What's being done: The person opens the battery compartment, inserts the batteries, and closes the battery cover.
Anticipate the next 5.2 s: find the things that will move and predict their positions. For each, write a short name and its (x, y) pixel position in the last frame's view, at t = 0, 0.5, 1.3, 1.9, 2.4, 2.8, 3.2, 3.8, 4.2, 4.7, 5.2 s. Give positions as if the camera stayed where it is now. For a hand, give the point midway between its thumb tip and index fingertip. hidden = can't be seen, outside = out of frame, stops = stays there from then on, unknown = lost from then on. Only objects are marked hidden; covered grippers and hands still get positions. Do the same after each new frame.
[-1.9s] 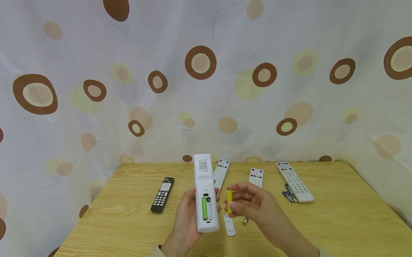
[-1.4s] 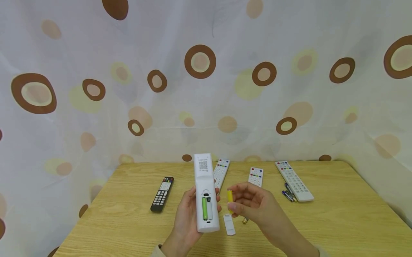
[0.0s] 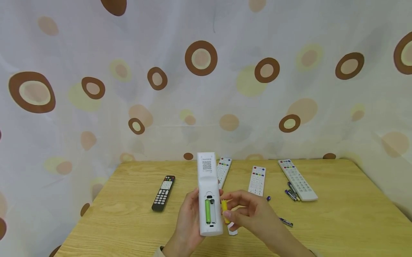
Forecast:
yellow battery: (225, 211) (226, 212) (226, 210) (229, 209) (230, 207) (233, 206) (234, 207) (230, 208) (229, 210) (228, 211) (230, 205)
right hand: (227, 203) (227, 207) (227, 208) (229, 202) (230, 195) (231, 194) (231, 196) (230, 198) (230, 200) (230, 200) (233, 197)

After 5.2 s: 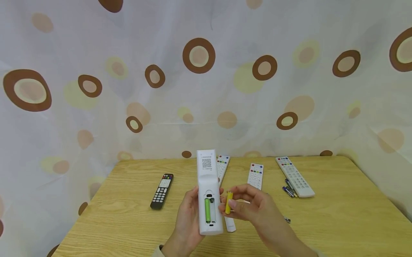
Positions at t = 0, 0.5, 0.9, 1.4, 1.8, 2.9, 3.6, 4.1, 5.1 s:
yellow battery: (229, 203) (225, 203) (219, 207) (214, 211) (214, 211) (218, 214) (216, 210) stops
right hand: (232, 194) (232, 196) (225, 205) (222, 219) (221, 217) (226, 213) (237, 193) (232, 206) unknown

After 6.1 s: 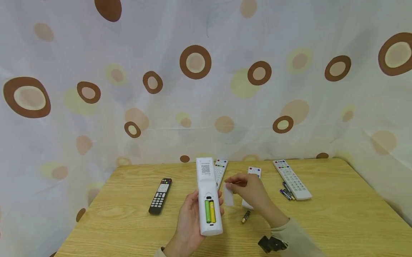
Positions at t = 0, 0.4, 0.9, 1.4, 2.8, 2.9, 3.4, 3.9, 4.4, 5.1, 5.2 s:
white remote control with QR code: (209, 196) (208, 198) (210, 199) (211, 202) (206, 199) (202, 197) (188, 195) (186, 203) (185, 204) (179, 213) (179, 213)
yellow battery: (212, 211) (212, 211) (214, 222) hidden hidden hidden hidden hidden hidden hidden hidden
white battery cover: (229, 194) (227, 189) (213, 206) (213, 212) hidden hidden hidden hidden hidden hidden hidden
left hand: (210, 186) (210, 185) (212, 185) (212, 185) (205, 181) (202, 181) (193, 183) (194, 190) (194, 192) (204, 179) (209, 176)
right hand: (230, 181) (233, 175) (219, 191) (216, 196) (222, 191) (224, 191) (231, 193) (236, 192) (238, 191) (241, 193) (242, 193)

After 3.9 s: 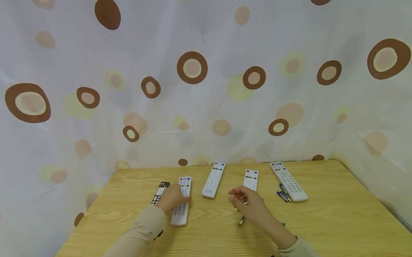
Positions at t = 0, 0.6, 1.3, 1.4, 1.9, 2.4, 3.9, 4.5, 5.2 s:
white remote control with text label: (214, 180) (214, 180) (214, 180) (214, 180) (214, 180) (208, 175) (212, 179) (213, 174) (209, 167)
left hand: (192, 193) (192, 194) (202, 182) (206, 179) (219, 173) (219, 182) (227, 186) (229, 181) (230, 181)
right hand: (232, 193) (234, 192) (238, 194) (239, 194) (240, 194) (239, 194) (241, 192) (242, 188) (235, 182)

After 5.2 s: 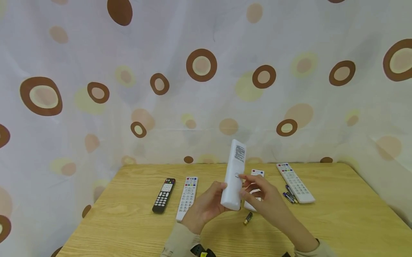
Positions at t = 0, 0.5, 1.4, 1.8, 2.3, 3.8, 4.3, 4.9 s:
white remote control with text label: (234, 175) (234, 177) (239, 180) (236, 178) (231, 176) (217, 172) stops
white battery cover: (236, 190) (237, 194) (239, 196) (240, 194) (241, 197) hidden (236, 244) (236, 244)
left hand: (236, 181) (237, 186) (239, 192) (238, 190) (233, 186) (216, 177) stops
right hand: (243, 182) (238, 191) (241, 196) (243, 192) (245, 186) unknown

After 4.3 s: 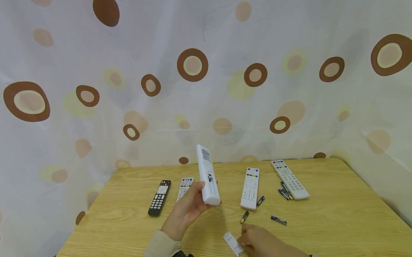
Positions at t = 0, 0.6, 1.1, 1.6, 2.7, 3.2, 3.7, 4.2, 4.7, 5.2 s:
white remote control with text label: (208, 175) (210, 176) (211, 176) (212, 177) (220, 180) stops
black and gold battery: (245, 217) (245, 217) (242, 218) (242, 215) (233, 189) (232, 187) (232, 187) (230, 189) (230, 188) (220, 193)
left hand: (211, 178) (212, 178) (213, 178) (215, 179) (223, 182) (225, 182) (221, 184) (220, 184) (221, 185) (223, 187)
right hand: (245, 243) (248, 216) (245, 218) (244, 214) (240, 180) (238, 180) (237, 180) (235, 182) (235, 180) (228, 186)

